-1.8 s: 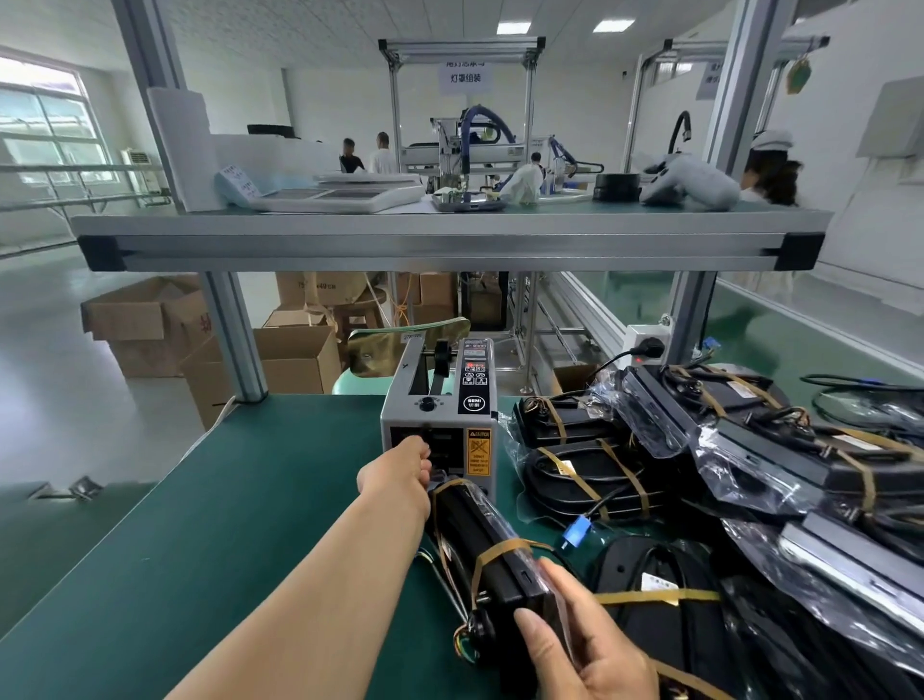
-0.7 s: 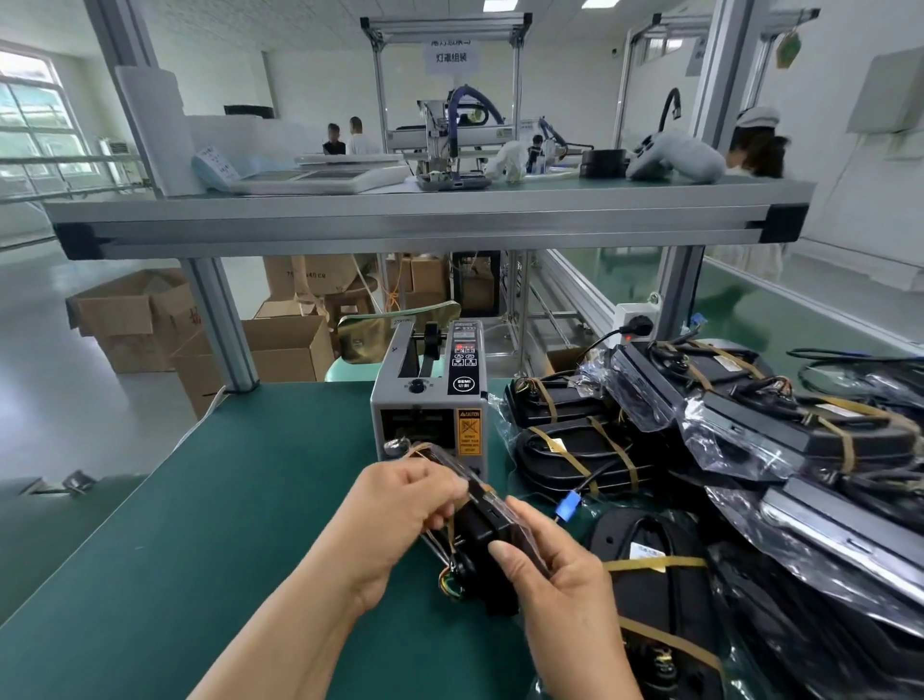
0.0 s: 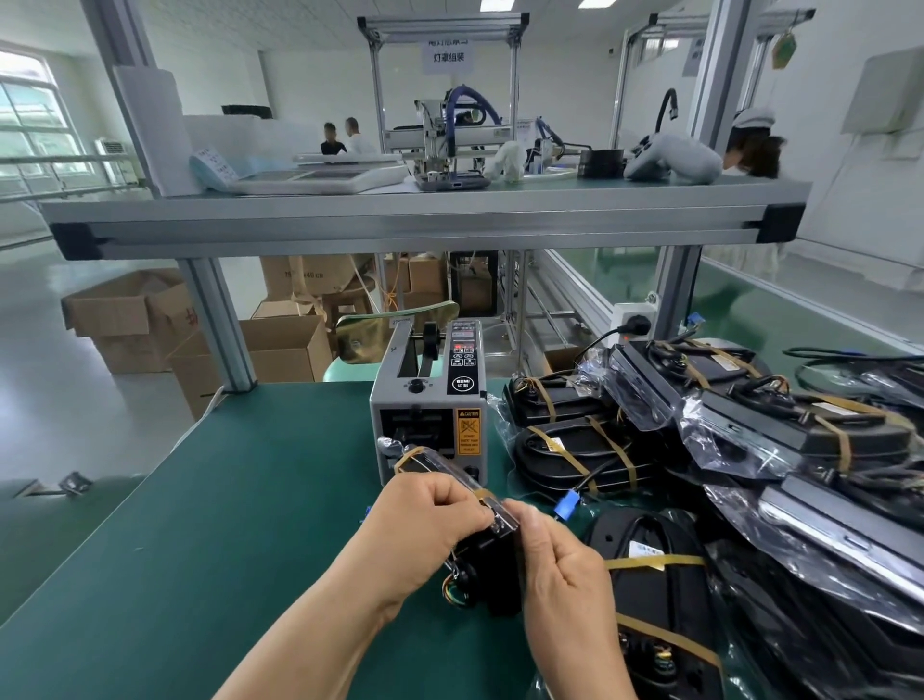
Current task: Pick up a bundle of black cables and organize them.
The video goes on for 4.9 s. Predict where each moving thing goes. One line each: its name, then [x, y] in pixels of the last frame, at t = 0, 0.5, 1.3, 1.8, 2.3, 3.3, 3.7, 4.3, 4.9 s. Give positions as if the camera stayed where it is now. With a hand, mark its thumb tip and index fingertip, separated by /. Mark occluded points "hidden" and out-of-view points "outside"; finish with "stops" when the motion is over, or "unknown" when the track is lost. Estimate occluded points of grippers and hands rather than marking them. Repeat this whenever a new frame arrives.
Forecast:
black lamp unit with banded cable and blue plug: [471, 534] [476, 534] [478, 534] [474, 534] [475, 531] [473, 534] [465, 544] [480, 566] [484, 570]
left hand: [493, 509]/[483, 528] [491, 513]/[486, 528] [498, 495]/[476, 506] [435, 453]/[445, 458] [420, 427]/[414, 434] [404, 432]/[398, 439] [398, 442]/[395, 451] [417, 456]/[412, 471] [416, 444]/[422, 449]
right hand: [521, 504]/[483, 509] [523, 506]/[486, 502] [528, 509]/[491, 507] [490, 527]/[489, 507] [500, 522]/[501, 508] [490, 525]/[500, 489] [420, 487]/[437, 452] [455, 462]/[459, 471] [463, 462]/[466, 474]

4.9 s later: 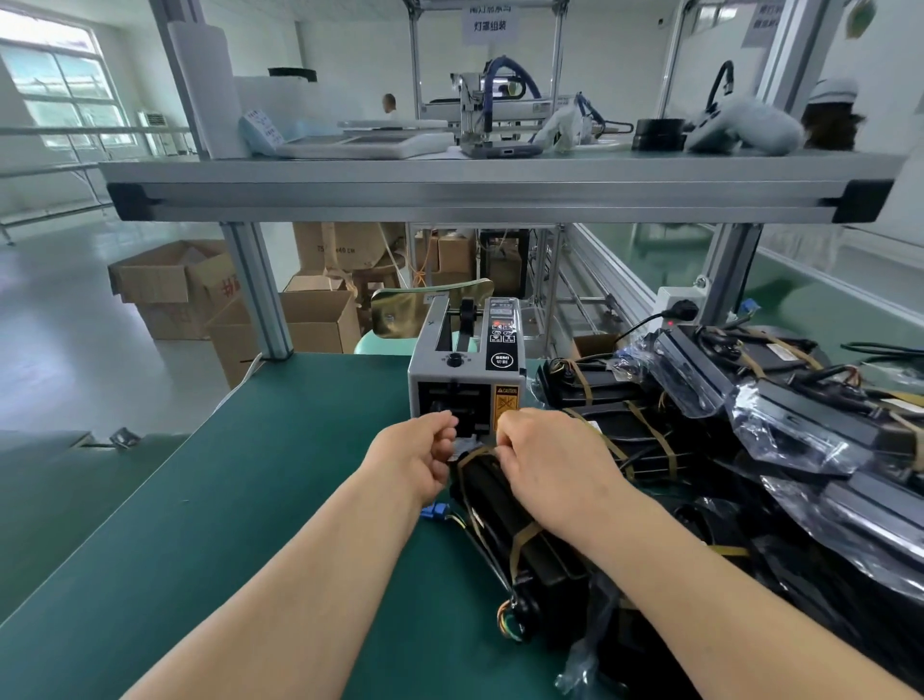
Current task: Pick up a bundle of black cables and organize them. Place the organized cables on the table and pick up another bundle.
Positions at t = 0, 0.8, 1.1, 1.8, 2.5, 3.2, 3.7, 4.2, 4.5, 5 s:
black lamp unit with banded cable and blue plug: [520, 546] [544, 535] [535, 539] [530, 545] [533, 545] [531, 543] [543, 539] [439, 568] [335, 467] [350, 368]
left hand: [452, 418]/[459, 423] [455, 412]/[448, 415] [496, 443]/[485, 452] [497, 457]/[486, 467] [502, 445]/[483, 448] [468, 455]/[489, 444] [440, 517]/[411, 494] [414, 585]/[412, 516] [314, 460]/[329, 458] [337, 357]/[326, 380]
right hand: [502, 438]/[505, 450] [520, 431]/[526, 447] [512, 437]/[514, 454] [508, 440]/[511, 457] [510, 439]/[515, 458] [486, 447]/[514, 464] [542, 437]/[516, 475] [492, 466]/[452, 440] [423, 408]/[420, 379] [389, 462]/[382, 441]

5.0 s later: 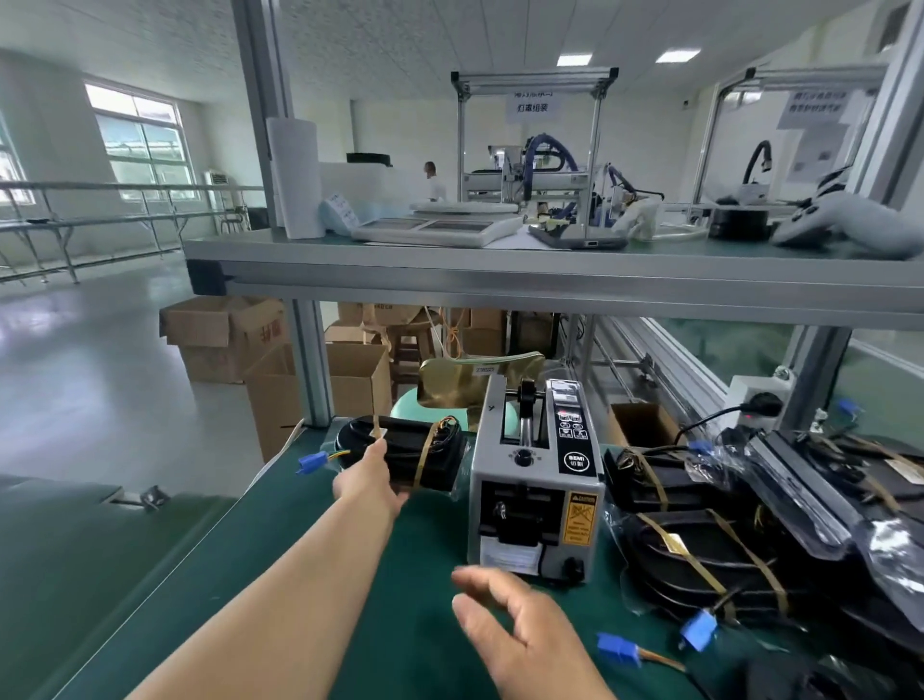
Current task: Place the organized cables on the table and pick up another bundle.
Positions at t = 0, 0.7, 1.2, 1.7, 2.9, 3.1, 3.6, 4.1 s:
black lamp unit with banded cable and blue plug: [401, 452] [415, 460] [422, 479] stops
black lamp unit with banded cable and blue plug: [801, 684] [801, 684] [801, 684] outside outside outside outside outside
left hand: [387, 437]/[372, 458] [423, 464]/[411, 474] outside outside outside/[632, 613] [586, 666]/[647, 632] [574, 542]/[597, 556] [508, 520]/[520, 535]
right hand: [457, 589]/[447, 558] [470, 615]/[458, 589] outside outside outside/[647, 673] outside/[652, 664] outside/[631, 661] outside/[697, 586]

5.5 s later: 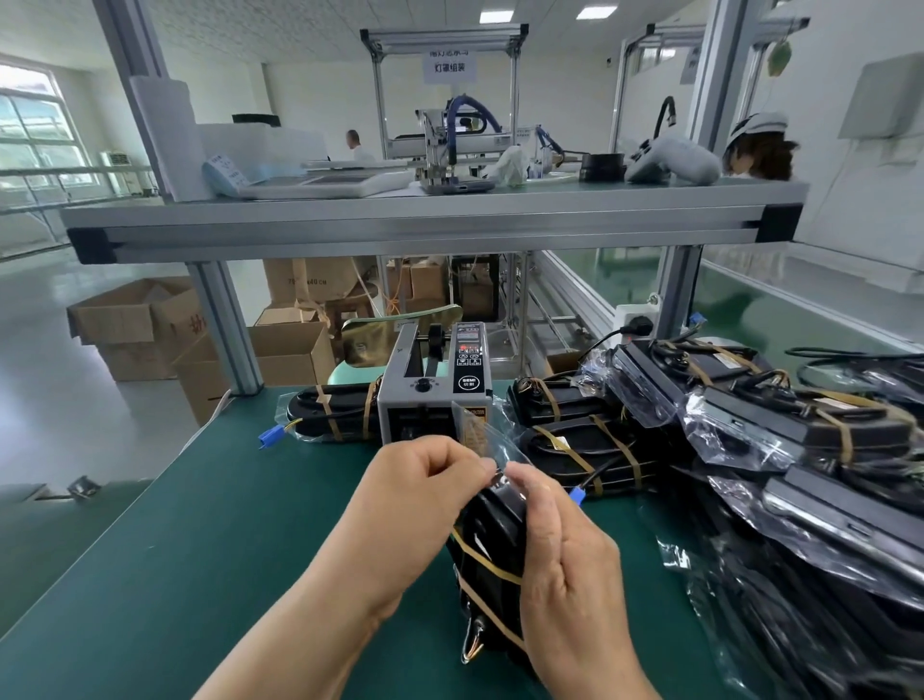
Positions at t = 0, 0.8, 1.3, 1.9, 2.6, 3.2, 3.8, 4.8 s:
black lamp unit with banded cable and blue plug: [498, 563] [500, 563] [495, 563] [495, 568] [484, 567] [510, 544] [499, 537] [488, 570]
left hand: [493, 458]/[494, 494] [485, 471]/[479, 487] [475, 468]/[471, 482] [484, 482]/[486, 480] [460, 471]/[456, 485] [507, 530]/[463, 429] [519, 562]/[497, 476] [379, 471]/[386, 501]
right hand: [553, 491]/[499, 459] [537, 489]/[487, 466] [538, 496]/[487, 461] [536, 491]/[484, 467] [526, 502]/[478, 473] [599, 480]/[535, 465] [517, 533]/[500, 481] [526, 564]/[510, 524]

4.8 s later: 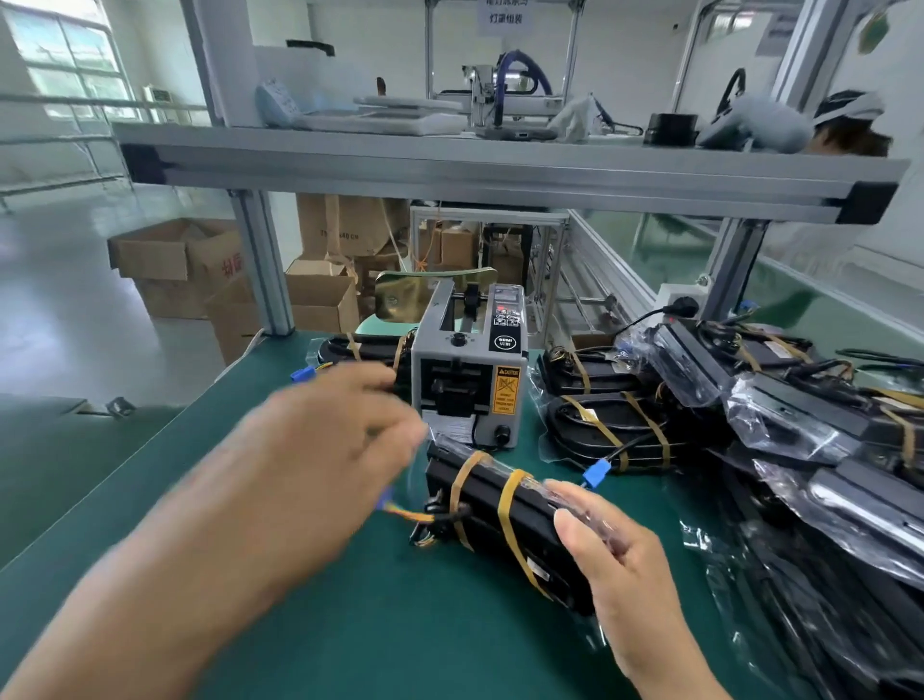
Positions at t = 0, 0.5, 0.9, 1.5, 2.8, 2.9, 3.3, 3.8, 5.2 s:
black lamp unit with banded cable and blue plug: [515, 522] [523, 524] [525, 512] [532, 521] [526, 521] [526, 521] [532, 525] [540, 521] [540, 524]
left hand: [427, 406]/[428, 439] [450, 393]/[453, 403] unknown
right hand: [554, 522]/[541, 481] [552, 535]/[544, 506] [565, 533]/[566, 487] [558, 509]/[557, 489] [592, 507]/[547, 496] [591, 507]/[546, 498] [595, 505]/[549, 495] [567, 481]/[558, 459] [486, 431]/[513, 468]

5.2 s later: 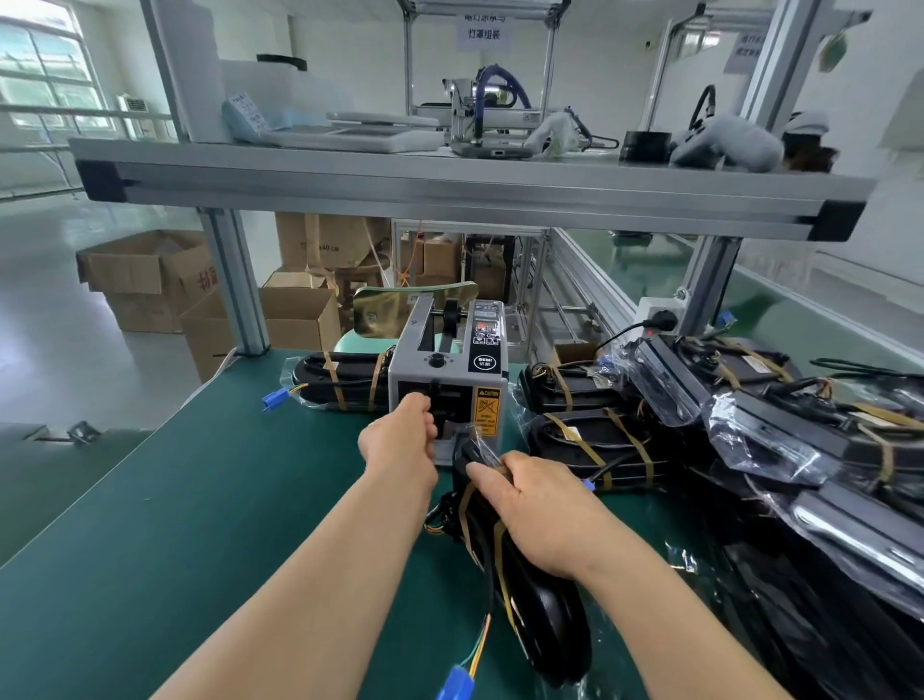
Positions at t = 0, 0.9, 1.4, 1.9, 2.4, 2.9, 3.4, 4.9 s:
black lamp unit with banded cable and blue plug: [523, 556] [522, 564] [522, 566] [523, 566] [518, 565] [519, 567] [538, 568] [542, 517]
left hand: [429, 402]/[422, 407] [457, 446]/[448, 466] [468, 444]/[457, 465] [466, 444]/[457, 461] [453, 438]/[455, 464] [456, 454]/[465, 449] [453, 460]/[489, 433] [434, 404]/[435, 411]
right hand: [465, 458]/[494, 495] [483, 435]/[492, 455] [483, 435]/[491, 459] [483, 434]/[490, 456] [485, 432]/[486, 452] [463, 425]/[472, 466] [480, 439]/[491, 466] [610, 435]/[587, 468]

